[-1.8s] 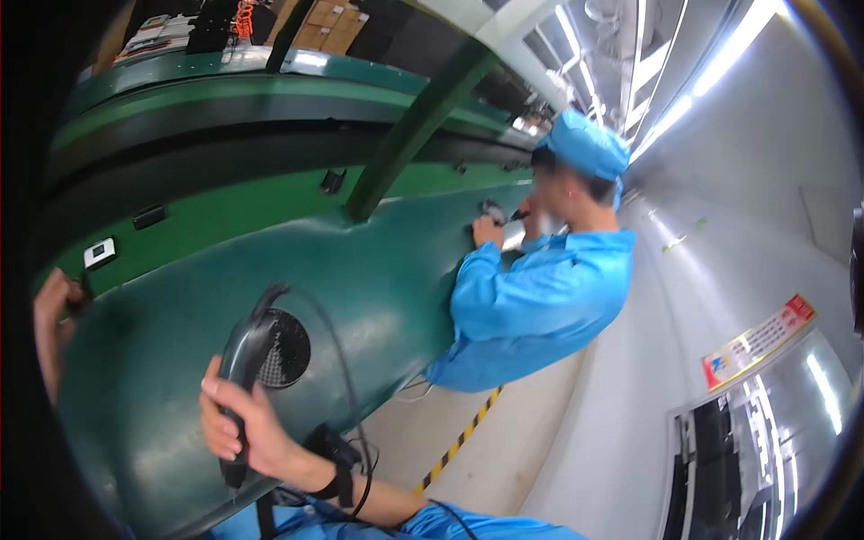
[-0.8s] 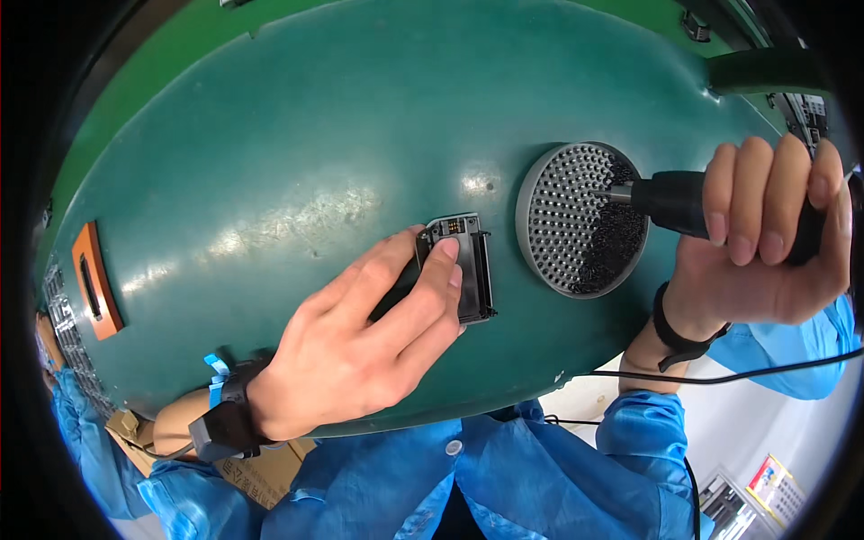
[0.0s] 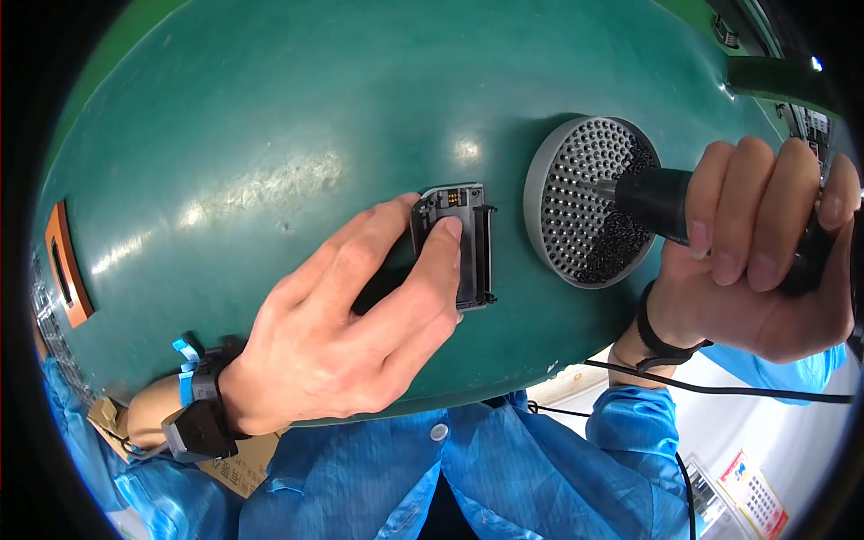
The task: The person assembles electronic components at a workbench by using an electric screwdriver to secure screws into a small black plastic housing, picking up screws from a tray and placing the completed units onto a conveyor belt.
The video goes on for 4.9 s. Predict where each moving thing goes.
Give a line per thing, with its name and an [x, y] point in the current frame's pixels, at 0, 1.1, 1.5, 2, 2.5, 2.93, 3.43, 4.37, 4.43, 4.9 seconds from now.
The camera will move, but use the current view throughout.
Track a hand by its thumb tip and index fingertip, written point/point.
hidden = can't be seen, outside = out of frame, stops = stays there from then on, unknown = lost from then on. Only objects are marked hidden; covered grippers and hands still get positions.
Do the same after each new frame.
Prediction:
black corded electric screwdriver: [722, 216] [686, 234] [682, 243] [680, 236] [668, 178] [747, 190] [702, 163] [750, 207] [733, 209] [647, 216]
small black plastic housing: [450, 250] [483, 233] [487, 227] [485, 226] [485, 225] [468, 241] [455, 241] [496, 242] [494, 240] [481, 232]
left hand: [419, 301]/[433, 254] [443, 299]/[446, 266] [444, 302]/[447, 271] [446, 301]/[450, 270] [450, 296]/[449, 263] [428, 309]/[444, 262] [407, 309]/[434, 255] [462, 305]/[465, 272] [466, 306]/[467, 274] [456, 298]/[459, 263]
right hand: [843, 251]/[829, 221] [829, 336]/[840, 275] [826, 356]/[852, 299] [825, 351]/[846, 288] [849, 220]/[820, 130] unknown

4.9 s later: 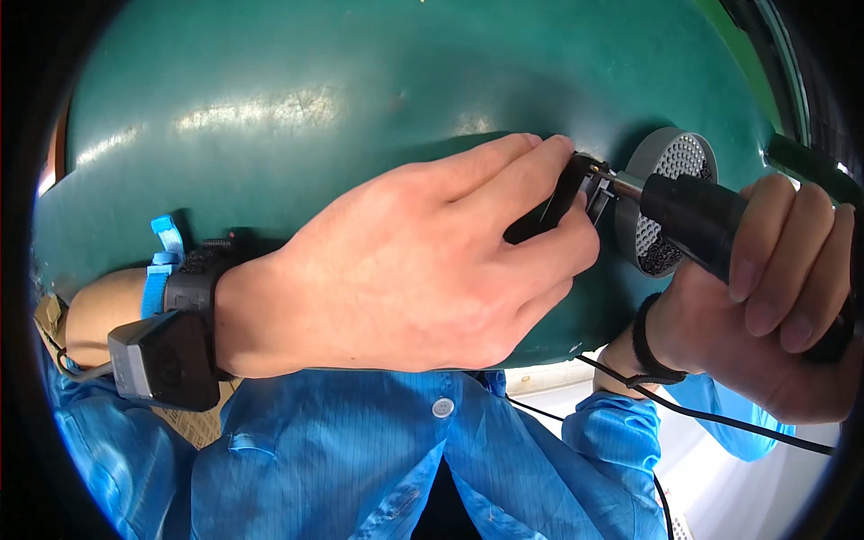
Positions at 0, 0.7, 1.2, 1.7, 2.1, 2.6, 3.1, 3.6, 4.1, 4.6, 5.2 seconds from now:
black corded electric screwdriver: [736, 236] [736, 200] [774, 233] [765, 217] [770, 263] [731, 247] [725, 276] [709, 301] [711, 290] [733, 264] [768, 237]
small black plastic housing: [567, 200] [562, 188] [542, 180] [547, 158] [559, 123] [558, 108] [563, 103] [566, 100] [568, 101] [560, 102] [547, 145]
left hand: [514, 259]/[535, 224] [511, 256]/[534, 222] [471, 240]/[540, 183] [470, 223]/[540, 165] [473, 211]/[547, 152] [470, 208]/[534, 149] [493, 190]/[525, 159] [500, 198]/[524, 165] [502, 202]/[523, 169] [494, 198]/[528, 162] [474, 210]/[541, 161]
right hand: [836, 330]/[822, 295] [846, 285]/[831, 249] [856, 298]/[845, 263] unknown

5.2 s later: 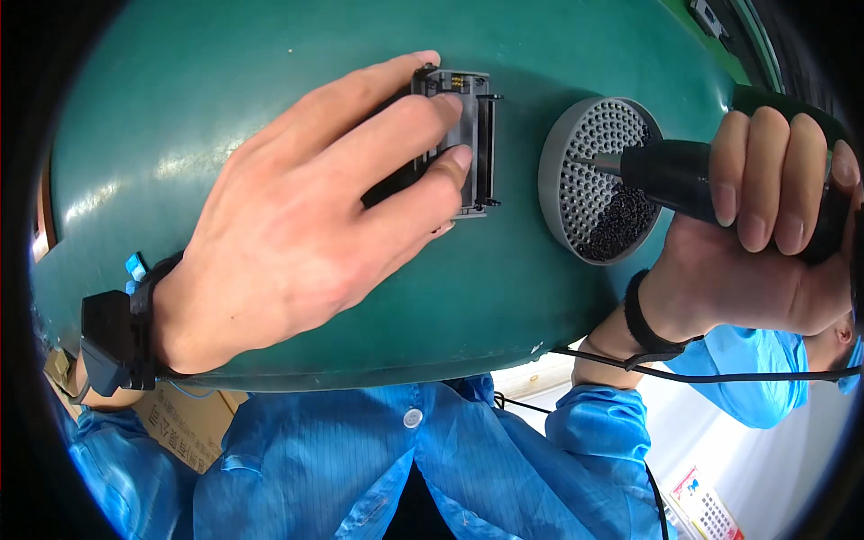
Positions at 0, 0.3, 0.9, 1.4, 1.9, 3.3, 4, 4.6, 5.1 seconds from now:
black corded electric screwdriver: [722, 186] [707, 176] [746, 215] [640, 230] [644, 263] [778, 176] [785, 214] [796, 257] [794, 270]
small black plastic housing: [452, 144] [451, 142] [462, 126] [442, 99] [464, 103] [480, 39] hidden hidden hidden
left hand: [396, 222]/[442, 162] [402, 218]/[436, 153] [407, 220]/[441, 152] [399, 227]/[430, 154] [425, 204]/[438, 170] outside/[376, 82] unknown
right hand: [849, 247]/[811, 219] [846, 225]/[809, 184] unknown

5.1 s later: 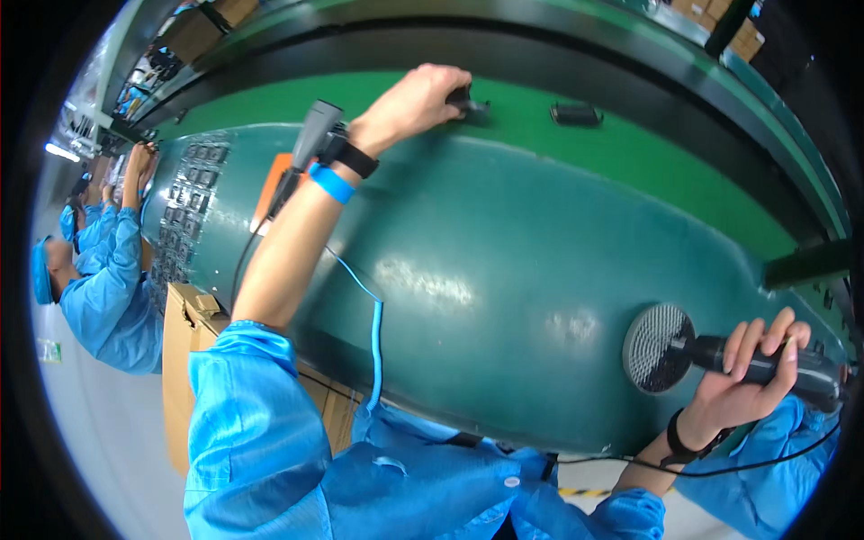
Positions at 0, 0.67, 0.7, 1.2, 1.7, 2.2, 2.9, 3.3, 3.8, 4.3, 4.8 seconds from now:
black corded electric screwdriver: [756, 364] [714, 335] [712, 336] [699, 332] [719, 339] [688, 339] [669, 337] [714, 331] [692, 333] [729, 342] [675, 329]
small black plastic housing: [466, 101] [572, 340] [572, 340] [578, 355] [590, 347] [596, 342] [592, 341] [579, 346] [582, 350] [591, 345] [587, 332]
left hand: [466, 115]/[465, 95] [541, 359]/[573, 331] [541, 360]/[574, 331] [538, 372]/[570, 343] [558, 372]/[568, 357] [565, 372]/[571, 358] [558, 371]/[568, 356] [541, 375]/[569, 345] [541, 376]/[573, 347] [555, 376]/[572, 354] [560, 374]/[574, 355]
right hand: [794, 349]/[788, 339] [781, 340]/[756, 322] [780, 340]/[754, 322] [769, 332]/[739, 313] [791, 317]/[768, 304] [754, 341]/[721, 336] [740, 338]/[712, 330] [786, 328]/[763, 319] [761, 328]/[740, 318] [792, 335]/[774, 325] [744, 332]/[718, 318]

